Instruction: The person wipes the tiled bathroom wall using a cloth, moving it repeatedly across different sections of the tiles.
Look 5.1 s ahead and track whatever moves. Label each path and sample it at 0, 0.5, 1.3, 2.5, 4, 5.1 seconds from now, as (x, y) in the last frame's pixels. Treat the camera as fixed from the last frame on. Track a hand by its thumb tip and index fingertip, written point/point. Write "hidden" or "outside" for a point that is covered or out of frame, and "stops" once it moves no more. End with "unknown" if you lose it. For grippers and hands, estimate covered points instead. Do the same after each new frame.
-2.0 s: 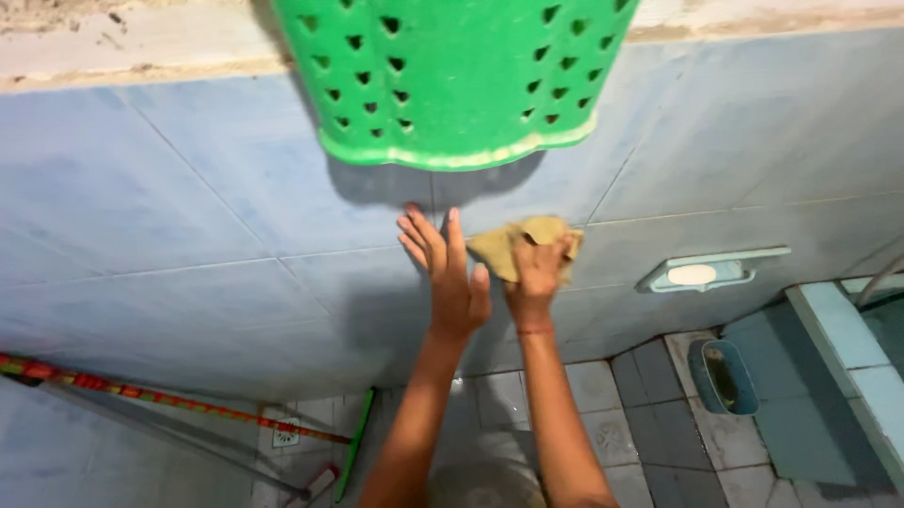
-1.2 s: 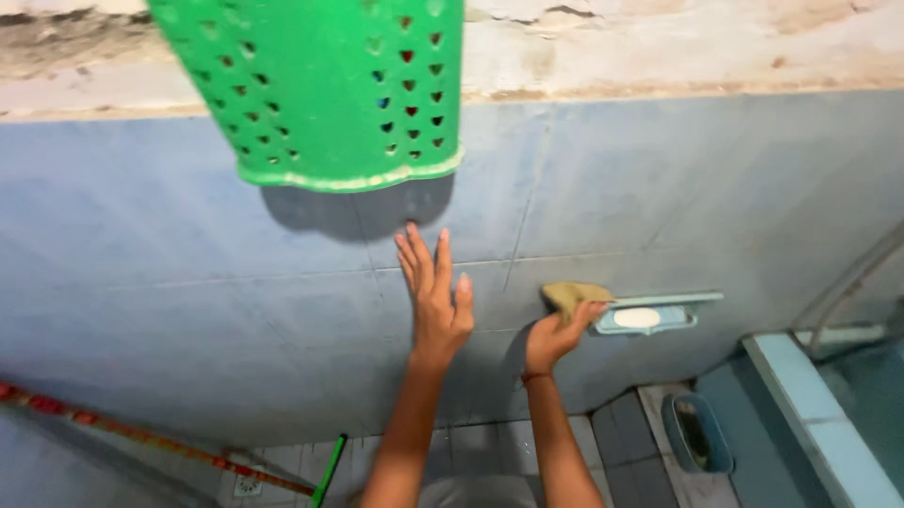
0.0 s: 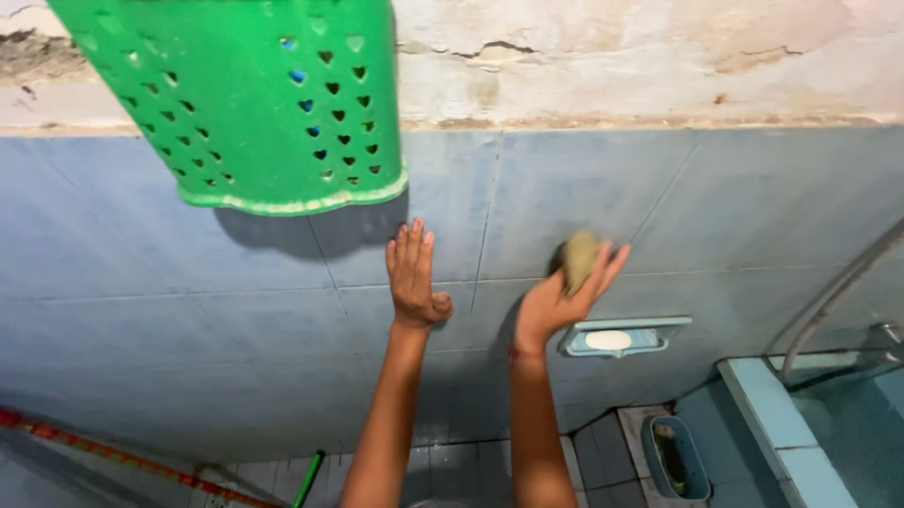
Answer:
yellow-tan cleaning cloth: (579, 261) (485, 315) (502, 273) (529, 263) (477, 292) (457, 231)
left hand: (440, 286)/(425, 235) (428, 282)/(416, 229) (411, 284)/(406, 232) (434, 291)/(404, 235) (424, 286)/(401, 238) (421, 294)/(396, 236)
right hand: (566, 262)/(599, 241) (493, 313)/(506, 287) (502, 279)/(516, 256) (519, 280)/(535, 252) (482, 291)/(491, 275) (464, 241)/(472, 216)

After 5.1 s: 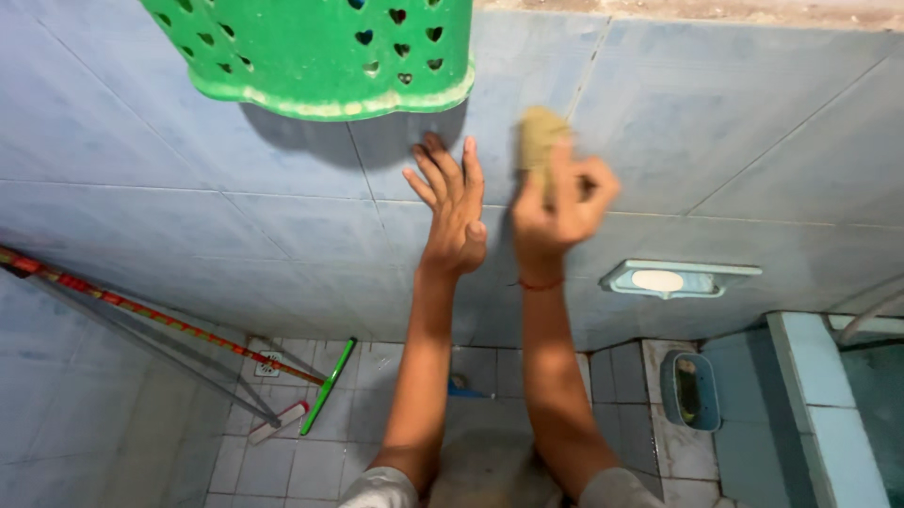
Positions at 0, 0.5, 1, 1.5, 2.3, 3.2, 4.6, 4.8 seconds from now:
yellow-tan cleaning cloth: (544, 148) (532, 167) (524, 192) (497, 172) (597, 220) (523, 238) (488, 252) (547, 162)
left hand: (487, 220)/(462, 143) (488, 221)/(461, 142) (485, 220)/(462, 141) (487, 226)/(460, 143) (504, 199)/(475, 149) (502, 204)/(477, 156) (441, 232)/(411, 181) (446, 228)/(415, 180)
right hand: (547, 162)/(571, 131) (534, 178)/(553, 147) (524, 201)/(541, 183) (502, 195)/(517, 173) (580, 222)/(605, 208) (530, 245)/(541, 228) (493, 252)/(491, 244) (542, 198)/(556, 174)

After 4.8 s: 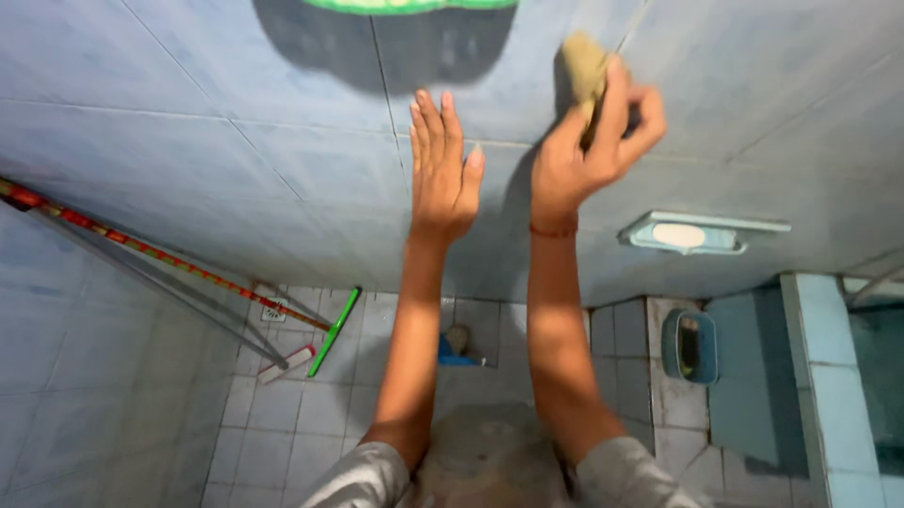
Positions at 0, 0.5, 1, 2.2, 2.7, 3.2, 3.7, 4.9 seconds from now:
yellow-tan cleaning cloth: (589, 78) (576, 134) (566, 105) (694, 92) (721, 162) (901, 161) outside outside
left hand: (474, 152)/(444, 97) (499, 147)/(455, 95) (508, 136)/(474, 79) (570, 124)/(582, 102) (656, 123)/(678, 101) (862, 118)/outside (865, 101)/outside outside
right hand: (579, 121)/(599, 90) (577, 152)/(594, 124) (534, 107)/(521, 71) (709, 103)/(696, 85) (678, 163)/(681, 161) (815, 163)/(814, 165) outside outside

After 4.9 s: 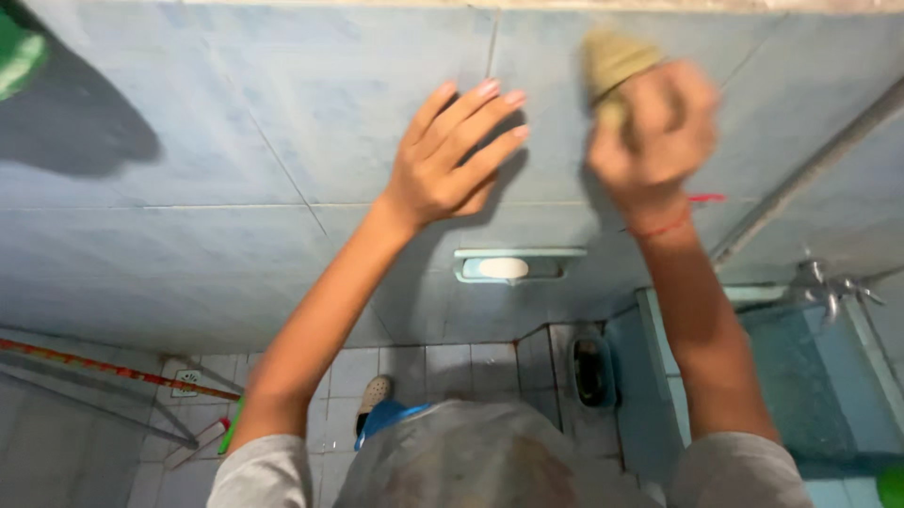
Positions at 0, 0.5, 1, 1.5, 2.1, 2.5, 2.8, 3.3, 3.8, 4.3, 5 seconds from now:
yellow-tan cleaning cloth: (621, 78) (697, 130) (798, 120) (681, 203) (648, 240) (548, 234) (591, 231) (549, 219) (480, 206) (454, 200) (441, 203)
left hand: (490, 143)/(519, 122) (576, 157)/(596, 131) (573, 154)/(590, 131) (572, 148)/(585, 124) (502, 206)/(478, 178) (482, 212)/(440, 186) (466, 216)/(402, 188) (441, 214)/(379, 186) (427, 213)/(377, 185) (418, 216)/(375, 184) (410, 214)/(361, 183)
right hand: (614, 110)/(623, 88) (671, 161)/(702, 142) (759, 141)/(803, 116) (668, 200)/(699, 196) (625, 243)/(658, 238) (549, 249)/(565, 232) (578, 231)/(614, 223) (533, 221)/(558, 210) (483, 214)/(496, 193) (452, 207)/(466, 189) (442, 222)/(452, 202)

